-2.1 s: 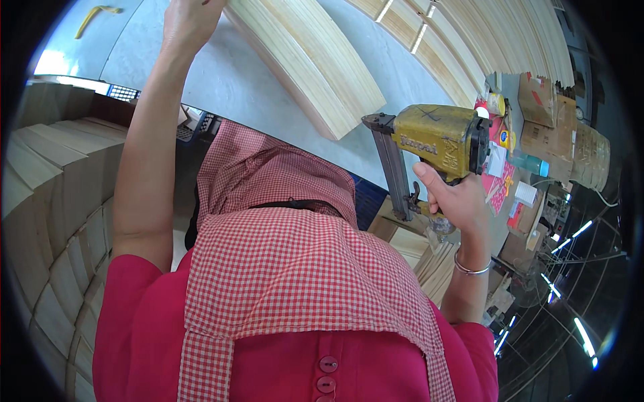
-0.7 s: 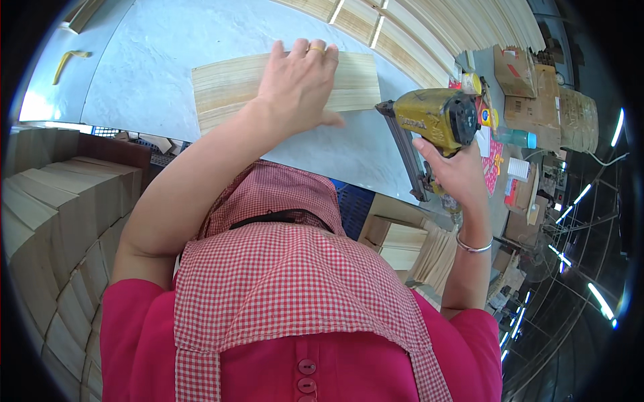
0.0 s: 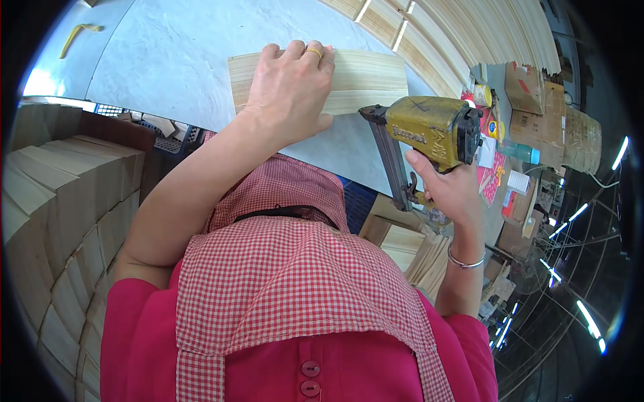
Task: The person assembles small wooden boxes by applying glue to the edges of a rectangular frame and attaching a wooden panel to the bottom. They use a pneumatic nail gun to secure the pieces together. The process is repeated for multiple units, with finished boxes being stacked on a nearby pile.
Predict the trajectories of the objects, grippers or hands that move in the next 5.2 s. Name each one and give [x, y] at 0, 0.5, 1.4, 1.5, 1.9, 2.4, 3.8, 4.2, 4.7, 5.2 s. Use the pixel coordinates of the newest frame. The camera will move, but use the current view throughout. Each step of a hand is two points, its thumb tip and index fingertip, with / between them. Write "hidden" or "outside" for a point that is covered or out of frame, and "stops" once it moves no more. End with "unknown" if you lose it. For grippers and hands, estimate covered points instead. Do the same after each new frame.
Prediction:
wooden box with bottom panel: [320, 82] [310, 82] [307, 79] [302, 75] [280, 69] [283, 76] [200, 58] [227, 77] [222, 78] [222, 78]
yellow pneumatic nail gun: [428, 135] [428, 134] [340, 141] [335, 137] [308, 93] [351, 85] [462, 170] stops
left hand: [318, 108]/[324, 50] [259, 131]/[273, 47] [266, 125]/[268, 58] [267, 126]/[251, 49] [261, 127]/[224, 48] [258, 125]/[222, 50] [160, 68]/[157, 51] [235, 82]/[264, 21] [276, 124]/[306, 51] [275, 122]/[309, 51]
right hand: [408, 157]/[417, 138] [405, 159]/[415, 140] [327, 181]/[341, 152] [328, 178]/[341, 146] [306, 131]/[317, 107] [340, 122]/[353, 99] [410, 139]/[417, 129] [317, 129]/[358, 58] [294, 129]/[333, 47] [297, 124]/[322, 54]

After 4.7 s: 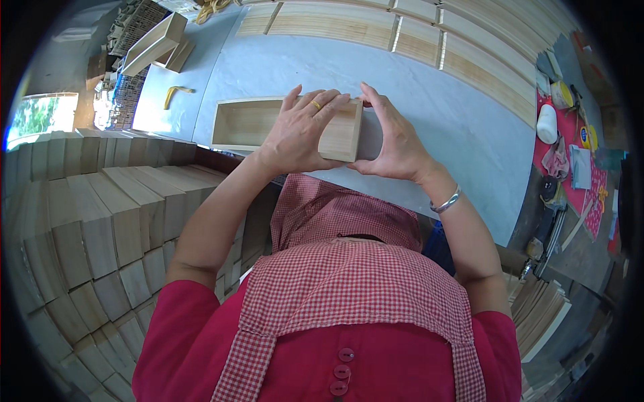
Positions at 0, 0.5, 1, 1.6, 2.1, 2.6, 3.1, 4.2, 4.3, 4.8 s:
wooden box with bottom panel: [286, 128] [286, 127] [286, 130] [286, 139] hidden outside outside hidden hidden hidden
grooved wooden strip that folds into a frame: [394, 36] [394, 36] [394, 36] [394, 36] [394, 36] [394, 36] [394, 36] [394, 36] [394, 36] [372, 59]
left hand: [339, 161]/[346, 95] [339, 160]/[349, 94] [321, 171]/[303, 121] [275, 187]/[254, 153] unknown
right hand: [352, 164]/[364, 85] [356, 160]/[357, 93] [356, 159]/[364, 88] [328, 219]/[347, 159] [304, 196]/[297, 163] [284, 211]/[272, 189] [290, 205]/[279, 187] [348, 153]/[350, 133] [428, 95]/[438, 75] [477, 130]/[486, 107]

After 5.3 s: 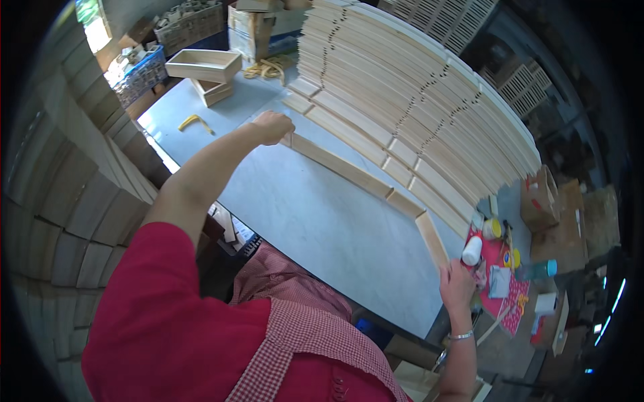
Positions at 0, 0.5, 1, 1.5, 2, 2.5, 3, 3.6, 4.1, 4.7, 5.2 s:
yellow pneumatic nail gun: [466, 301] [466, 301] [466, 301] [466, 301] [466, 301] [466, 301] [466, 301] [466, 301] [466, 304] [442, 308] [370, 289]
grooved wooden strip that folds into a frame: [370, 183] [350, 201] [334, 226] [331, 220] [327, 216] [318, 217] [351, 214] [360, 219] [358, 216] [360, 212] [364, 213]
left hand: [277, 138]/[287, 136] [285, 181]/[302, 171] [323, 188]/[314, 186] [301, 231]/[318, 187] [299, 227]/[319, 187] [306, 229]/[319, 190] [299, 224]/[315, 186] [294, 232]/[308, 191] [307, 231]/[319, 188] [331, 233]/[328, 188] [333, 238]/[332, 189]
right hand: [442, 269]/[449, 269] [383, 254]/[380, 242] [337, 238]/[349, 231] [338, 238]/[351, 232] [296, 223]/[317, 225] [294, 237]/[304, 213] [345, 257]/[358, 238] [477, 272]/[483, 278] [454, 320]/[472, 320] [427, 308]/[431, 309] [340, 300]/[348, 290]

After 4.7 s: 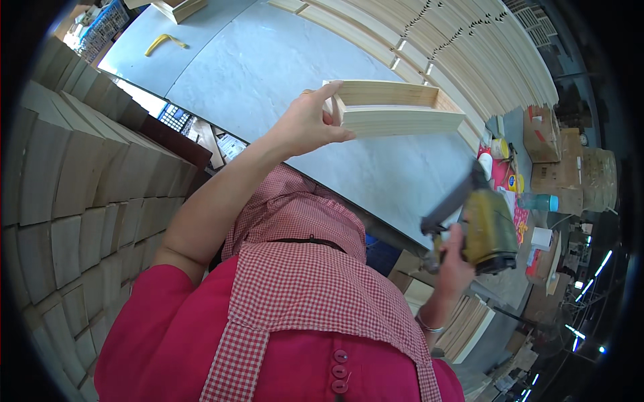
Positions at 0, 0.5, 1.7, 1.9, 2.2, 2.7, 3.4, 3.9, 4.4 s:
yellow pneumatic nail gun: [481, 227] [409, 202] [404, 206] [404, 206] [402, 204] [401, 204] [489, 240] [489, 231] [492, 226]
grooved wooden strip that folds into a frame: [392, 109] [404, 110] [403, 101] [405, 105] [403, 104] [401, 107] [393, 81] [379, 110] [351, 119]
left hand: [348, 136]/[339, 86] [355, 142]/[347, 85] [359, 124]/[338, 85] [362, 126]/[341, 88] [361, 127]/[338, 90] [360, 124]/[341, 94] [287, 99]/[342, 134] [307, 78]/[335, 124] [294, 56]/[293, 100]
right hand: [457, 225]/[459, 226] [369, 217]/[375, 205] [367, 229]/[370, 213] [365, 229]/[368, 212] [364, 229]/[365, 212] [362, 228]/[369, 213] [473, 248]/[490, 245] [487, 233]/[498, 237] [473, 167]/[493, 172]

